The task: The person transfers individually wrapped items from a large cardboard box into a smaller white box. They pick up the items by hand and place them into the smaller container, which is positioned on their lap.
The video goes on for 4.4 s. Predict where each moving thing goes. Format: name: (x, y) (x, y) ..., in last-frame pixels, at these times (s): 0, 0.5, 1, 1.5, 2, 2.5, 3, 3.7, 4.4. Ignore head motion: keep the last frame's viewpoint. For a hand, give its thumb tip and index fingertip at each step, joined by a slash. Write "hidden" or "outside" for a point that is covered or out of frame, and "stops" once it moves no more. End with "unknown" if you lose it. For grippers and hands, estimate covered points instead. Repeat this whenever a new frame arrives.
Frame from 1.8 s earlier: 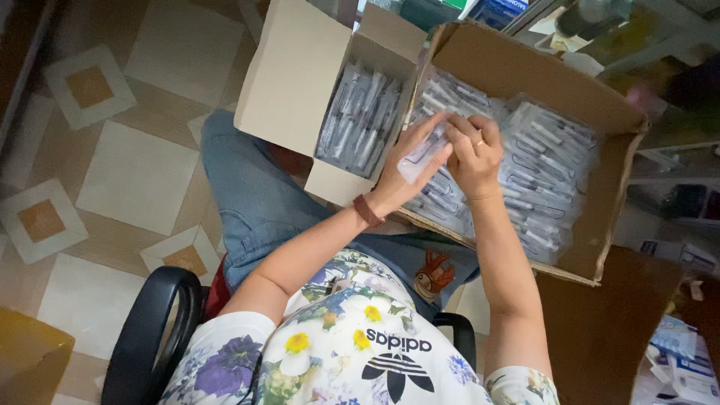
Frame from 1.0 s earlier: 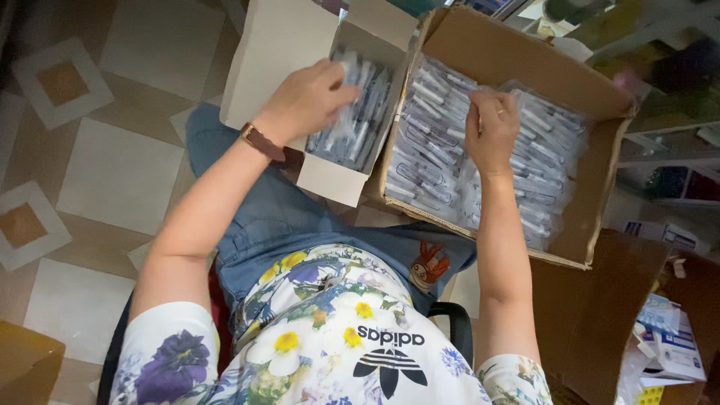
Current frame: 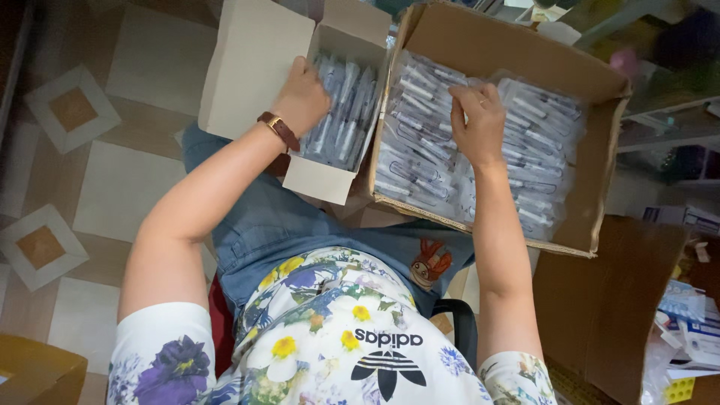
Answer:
syringe in clear wrapper: hidden hidden hidden hidden hidden hidden (443, 77) (381, 34) (357, 70)
left hand: (317, 102)/(311, 103) (315, 103)/(313, 104) (315, 126)/(309, 129) (411, 156)/(420, 126) (406, 147)/(414, 137) (404, 146)/(411, 139) (401, 141)/(415, 116) (371, 68)/(367, 47) (355, 96)/(346, 80)
right hand: (456, 100)/(452, 93) (456, 100)/(451, 93) (458, 107)/(454, 98) (455, 133)/(454, 126) (457, 130)/(455, 118) (464, 122)/(463, 125) (474, 100)/(475, 103) (447, 102)/(441, 104) (450, 130)/(452, 123)

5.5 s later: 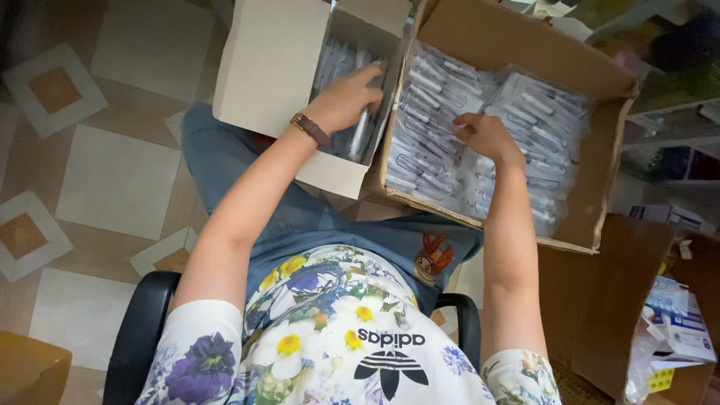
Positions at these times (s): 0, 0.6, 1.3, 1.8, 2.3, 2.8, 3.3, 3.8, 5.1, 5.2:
syringe in clear wrapper: (363, 118) (362, 121) (359, 108) (363, 85) (371, 96) (368, 101) (370, 107) (373, 109) hidden hidden
left hand: (359, 105)/(367, 107) (354, 107)/(368, 106) (351, 98)/(360, 98) (367, 108)/(353, 120) (364, 136)/(355, 127) (348, 137)/(347, 134) (363, 136)/(355, 120) (410, 159)/(416, 132) (408, 156)/(415, 145) (407, 156)/(417, 141)
right hand: (456, 130)/(456, 123) (453, 130)/(456, 124) (453, 130)/(455, 125) (452, 134)/(453, 128) (453, 138)/(454, 131) (452, 144)/(454, 134) (449, 145)/(451, 134) (435, 168)/(432, 158) (463, 128)/(464, 134) (462, 123)/(463, 130)

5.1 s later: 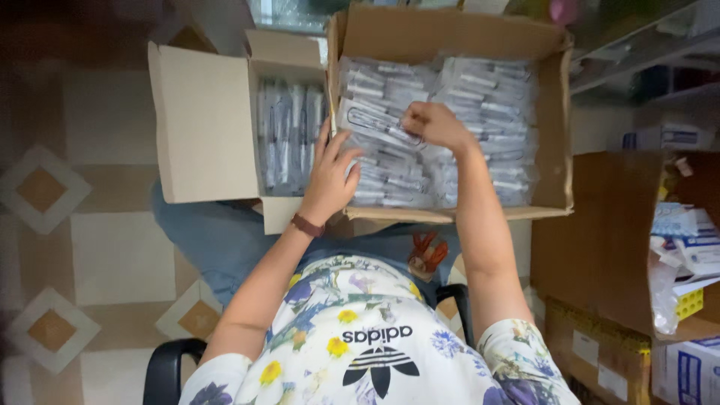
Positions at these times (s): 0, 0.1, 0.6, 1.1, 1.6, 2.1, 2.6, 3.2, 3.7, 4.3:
syringe in clear wrapper: (380, 126) (382, 123) (350, 151) (230, 104) (287, 125) (285, 122) (287, 119) hidden hidden hidden
left hand: (355, 167)/(358, 155) (354, 168)/(358, 151) (357, 169)/(367, 151) (248, 120)/(231, 112) (285, 152)/(278, 135) (304, 146)/(288, 130) (306, 144)/(295, 124) (318, 134)/(312, 122) (342, 153)/(336, 127) (343, 150)/(339, 129)
right hand: (403, 122)/(407, 126) (400, 119)/(404, 124) (375, 145)/(371, 146) (381, 141)/(382, 133) (387, 143)/(388, 133) (384, 144)/(385, 133) (385, 146)/(385, 135) (389, 144)/(386, 132) (401, 143)/(397, 131) (381, 169)/(380, 161)

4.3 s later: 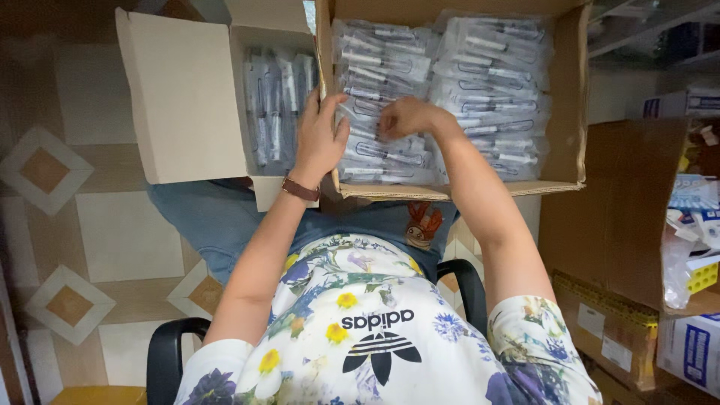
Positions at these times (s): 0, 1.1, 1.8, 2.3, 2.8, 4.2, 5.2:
syringe in clear wrapper: hidden (380, 131) (332, 88) (237, 70) (267, 87) (275, 108) hidden
left hand: (346, 120)/(342, 97) (344, 123)/(343, 101) (334, 89)/(346, 88) (249, 86)/(237, 76) (266, 94)/(261, 86) (368, 125)/(361, 96) (353, 126)/(353, 104)
right hand: (386, 141)/(385, 133) (384, 138)/(383, 126) (349, 118)/(346, 110) (376, 76)/(369, 63) (376, 80)/(367, 71) (429, 69)/(425, 62) (375, 167)/(366, 153)

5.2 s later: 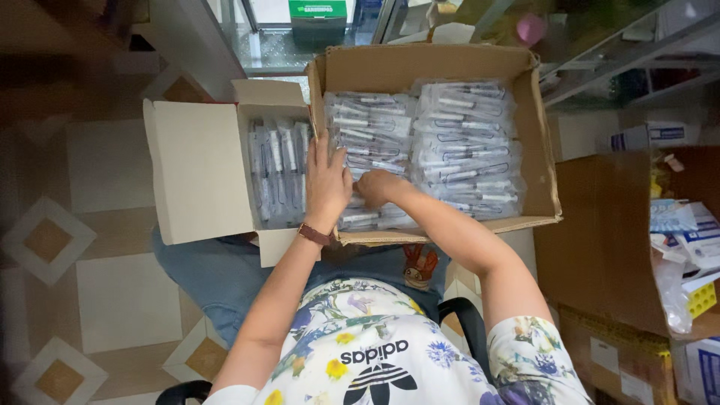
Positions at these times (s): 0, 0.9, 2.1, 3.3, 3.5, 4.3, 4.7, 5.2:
syringe in clear wrapper: hidden (365, 143) (295, 167) (303, 153) (303, 153) (302, 151) (306, 150) hidden
left hand: (345, 169)/(343, 150) (360, 162)/(342, 134) (291, 186)/(300, 172) (307, 189)/(308, 184) (307, 186)/(309, 178) (303, 186)/(310, 180) (347, 178)/(320, 134) (340, 173)/(306, 137)
right hand: (369, 204)/(360, 192) (363, 140)/(360, 128) (376, 148)/(374, 140) (374, 151)/(372, 142) (374, 151)/(371, 141) (374, 177)/(369, 164) (377, 197)/(373, 187) (371, 161)/(369, 154)

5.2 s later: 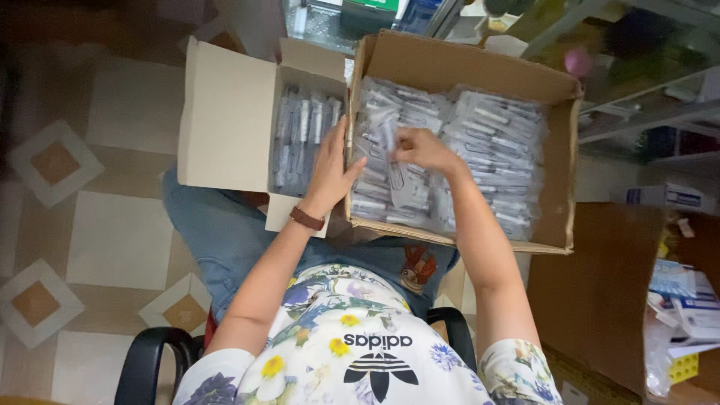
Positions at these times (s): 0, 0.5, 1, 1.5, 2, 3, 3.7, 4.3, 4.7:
syringe in clear wrapper: (394, 158) (395, 173) (281, 68) (310, 94) (319, 120) (309, 115) (316, 124) (310, 130) (309, 126)
left hand: (364, 161)/(341, 116) (375, 168)/(397, 149) (301, 109)/(287, 98) (310, 133)/(301, 121) (315, 153)/(309, 136) (314, 146)/(304, 126) (314, 149)/(308, 131) (306, 142)/(305, 134) (308, 152)/(307, 135)
right hand: (394, 156)/(394, 150) (399, 159)/(387, 149) (387, 144)/(384, 141) (402, 157)/(399, 147) (398, 160)/(396, 147) (402, 165)/(401, 152) (398, 167)/(396, 153) (401, 168)/(399, 154) (407, 157)/(412, 142)

